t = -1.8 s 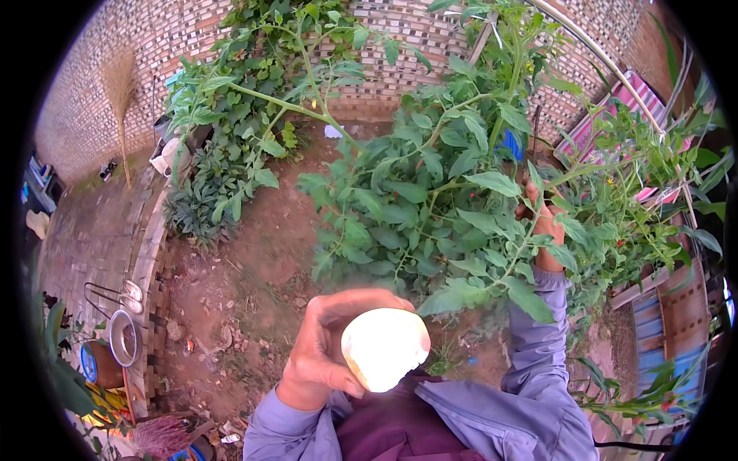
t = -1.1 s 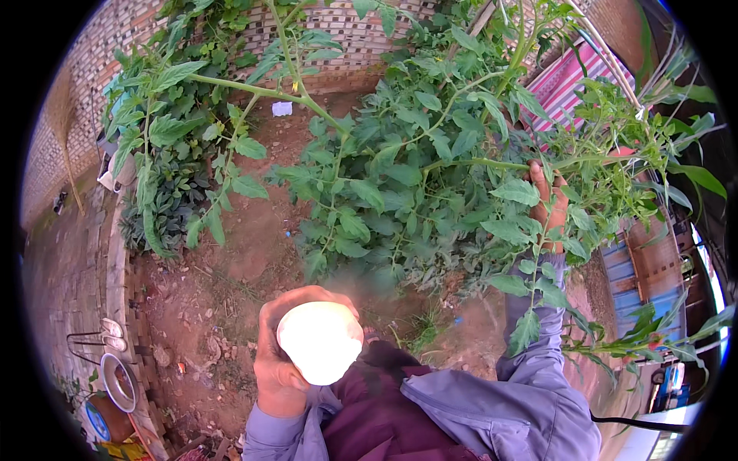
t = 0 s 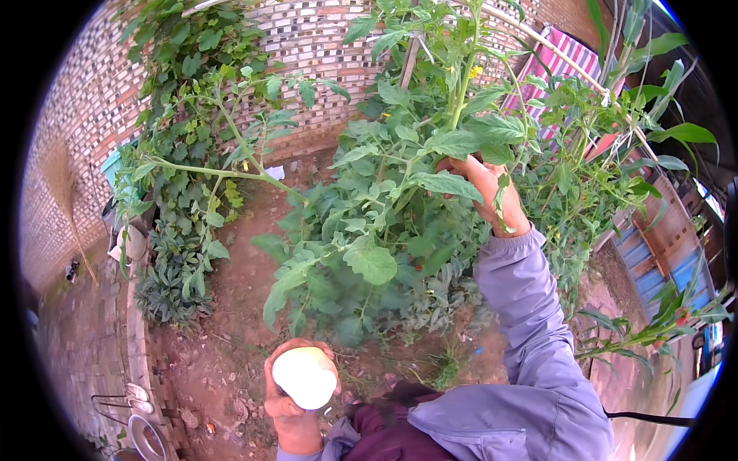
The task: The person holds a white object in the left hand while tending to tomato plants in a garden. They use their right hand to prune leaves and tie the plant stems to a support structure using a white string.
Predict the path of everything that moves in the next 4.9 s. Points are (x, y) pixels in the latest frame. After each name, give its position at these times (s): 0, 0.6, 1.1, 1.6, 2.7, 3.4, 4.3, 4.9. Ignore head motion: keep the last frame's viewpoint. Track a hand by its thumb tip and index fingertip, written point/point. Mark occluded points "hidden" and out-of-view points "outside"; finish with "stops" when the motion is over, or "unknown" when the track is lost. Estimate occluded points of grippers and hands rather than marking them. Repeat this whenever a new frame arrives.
partly eaten pale apple: (304, 377) (345, 364) (351, 374) (358, 359) (368, 451) (331, 450) (329, 390) (329, 394)
thick leafy tomato stem: (447, 150) (484, 157) (483, 143) (485, 164) (498, 177) (507, 166) (497, 195) (492, 192)
left hand: (295, 413)/(301, 342) (343, 412)/(329, 319) (350, 420)/(349, 333) (354, 403)/(355, 320) outside/(426, 460) outside/(389, 443) (294, 392)/(351, 363) (297, 398)/(349, 368)
right hand: (455, 155)/(443, 158) (487, 158)/(482, 155) (497, 144)/(485, 149) (492, 171)/(488, 160) (544, 238)/(543, 226) (547, 251)/(545, 238) (513, 207)/(509, 199) (504, 204)/(504, 195)

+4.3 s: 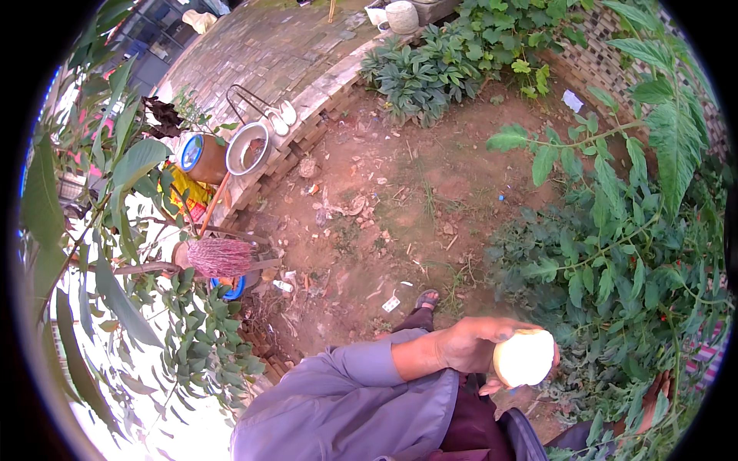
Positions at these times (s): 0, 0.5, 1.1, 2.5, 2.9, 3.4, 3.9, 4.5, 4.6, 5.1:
partly eaten pale apple: (524, 357) (511, 353) (493, 353) (514, 245) (627, 120) (649, 100) (653, 112) (643, 98) (650, 105) (638, 89)
small leafy tomato shoot: (680, 107) (680, 107) (680, 107) (680, 107) (679, 81) (697, 104) hidden (718, 186) (726, 197) (724, 261)
long tomato stem with yellow blossom: (657, 173) (657, 173) (657, 173) (657, 173) (644, 133) (646, 144) (652, 153) (656, 169) (664, 169) (666, 171)
thick leafy tomato stem: (669, 363) (672, 358) (664, 378) (681, 401) stops
left hand: (509, 330)/(553, 356) (495, 330)/(540, 351) (471, 336)/(521, 351) (478, 258)/(546, 221) (639, 140)/(629, 96) (659, 115)/(651, 95) (662, 130)/(656, 109) (652, 112)/(646, 88) (659, 119)/(653, 94) (646, 101)/(641, 75)
right hand: (664, 388)/(668, 378) (667, 379)/(672, 373) (654, 383)/(661, 380) (655, 243)/(659, 233) (656, 133)/(659, 130) (658, 137)/(659, 140) (680, 147)/(675, 151) (671, 165)/(663, 169) (680, 167)/(674, 172) (647, 245)/(631, 252)

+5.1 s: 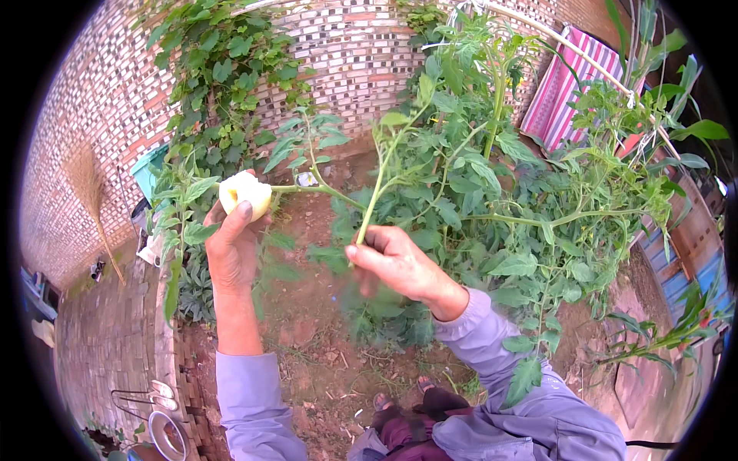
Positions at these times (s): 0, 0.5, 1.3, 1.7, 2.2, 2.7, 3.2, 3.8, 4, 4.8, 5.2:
partly eaten pale apple: (244, 196) (258, 323) (217, 310) (191, 268) (244, 198) (292, 156) (322, 138) (349, 126) (358, 119) stops
small leafy tomato shoot: (386, 167) (410, 351) hidden hidden hidden (311, 326) (304, 281) (340, 251) (340, 228) hidden hidden
long tomato stem with yellow blossom: (323, 189) (335, 175) stops
left hand: (245, 204)/(245, 177) (258, 339)/(250, 300) (209, 325)/(216, 302) (180, 273)/(199, 261) (231, 199)/(256, 198) (279, 151)/(304, 160) (310, 129)/(332, 144) (341, 117)/(358, 134) (349, 111)/(366, 127) stops
right hand: (352, 247)/(357, 260) (445, 370)/(451, 365) (451, 376)/(454, 373) (403, 426)/(408, 430) (337, 388)/(338, 397) (304, 347)/(301, 353) (294, 304)/(292, 310) (322, 272)/(320, 276) (327, 255)/(327, 260) (404, 214)/(419, 221) (399, 231)/(405, 249)

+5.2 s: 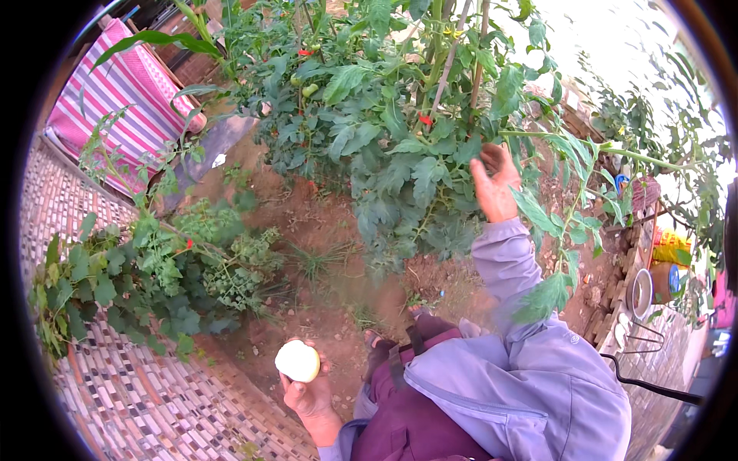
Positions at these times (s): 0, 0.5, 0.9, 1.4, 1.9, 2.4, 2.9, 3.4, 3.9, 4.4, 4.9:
partly eaten pale apple: (297, 361) (286, 349) (283, 350) (298, 347) (320, 350) (312, 355) (308, 356) (306, 358) (297, 353) (292, 365) (291, 361)
long tomato stem with yellow blossom: (594, 146) (599, 113) (580, 83) (615, 129) (618, 143) (619, 144) (619, 130) (599, 95) (563, 65) (521, 29) (578, 57)
left hand: (298, 385)/(290, 339) (288, 375)/(281, 327) (287, 376)/(275, 328) (301, 376)/(285, 322) (326, 378)/(308, 322) (315, 382)/(298, 332) (312, 382)/(296, 334) (312, 384)/(293, 338) (303, 375)/(287, 333) (297, 387)/(279, 351) (296, 383)/(279, 346)
right hand: (476, 160)/(488, 145) (544, 115)/(543, 116) (523, 100)/(526, 94) (536, 125)/(532, 118) (545, 131)/(542, 128) (540, 133)/(537, 128) (552, 136)/(541, 111) (568, 99)/(566, 91) (552, 61)/(536, 53) (497, 31)/(471, 26) (547, 72)/(543, 61)

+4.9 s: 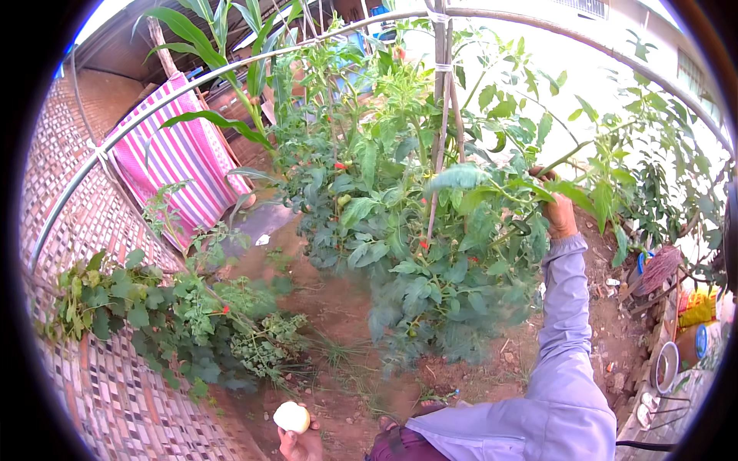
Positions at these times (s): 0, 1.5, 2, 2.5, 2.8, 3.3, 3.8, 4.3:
partly eaten pale apple: (292, 417) (454, 313) (486, 220) (502, 156) (528, 144) (509, 161) (537, 173) (551, 181)
long tomato stem with yellow blossom: (548, 169) (508, 151) (499, 151) (469, 129) (484, 125) (477, 128) (506, 137) (503, 145)
left hand: (290, 433)/(286, 405) (455, 345)/(460, 288) (500, 250)/(484, 188) (521, 182)/(503, 143) (531, 168)/(511, 132) (527, 186)/(515, 146) (550, 204)/(536, 150) (561, 219)/(548, 172)
right hand: (538, 182)/(536, 170) (482, 177)/(484, 153) (489, 167)/(481, 145) (490, 169)/(485, 139) (501, 165)/(501, 146) (555, 242)/(552, 211) (410, 25)/(400, 21) (439, 64)/(438, 64)

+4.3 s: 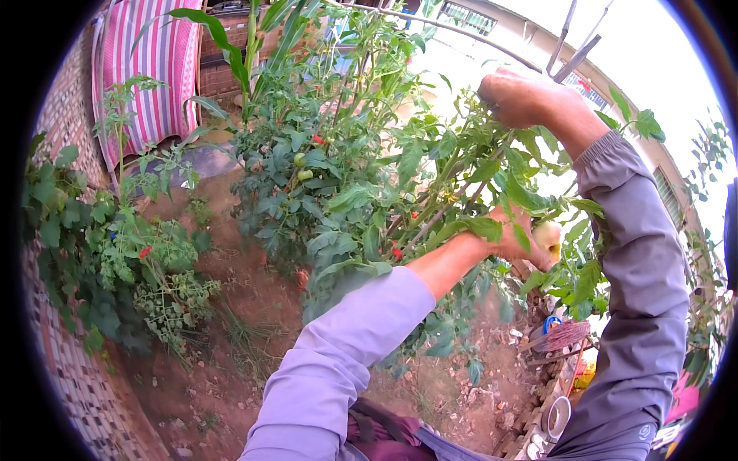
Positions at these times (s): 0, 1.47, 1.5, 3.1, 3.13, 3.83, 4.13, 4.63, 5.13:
partly eaten pale apple: (547, 240) (496, 199) (496, 203) (445, 346) (446, 372) (485, 424) (483, 417) (491, 434) (491, 434)
long tomato stem with yellow blossom: (519, 196) (502, 163) (504, 164) (493, 187) (492, 185) (497, 188) (494, 190) (496, 190) (487, 184)
white string: hidden (587, 267) (582, 269) (542, 215) (542, 216) (543, 222) (539, 217) (529, 237) (519, 232)
left hand: (548, 272)/(542, 231) (510, 227)/(519, 190) (509, 227)/(518, 191) (509, 314)/(524, 313) (514, 338)/(532, 327) (527, 427)/(575, 371) (525, 445)/(585, 355) (505, 213)/(495, 192) (481, 197)/(488, 170)
right hand: (502, 105)/(499, 103) (551, 250)/(542, 247) (546, 249)/(537, 246) (490, 188)/(482, 186) (490, 189)/(482, 186) (499, 192)/(492, 189) (492, 193)/(487, 190) (493, 203)/(489, 199) (491, 208)/(487, 205)

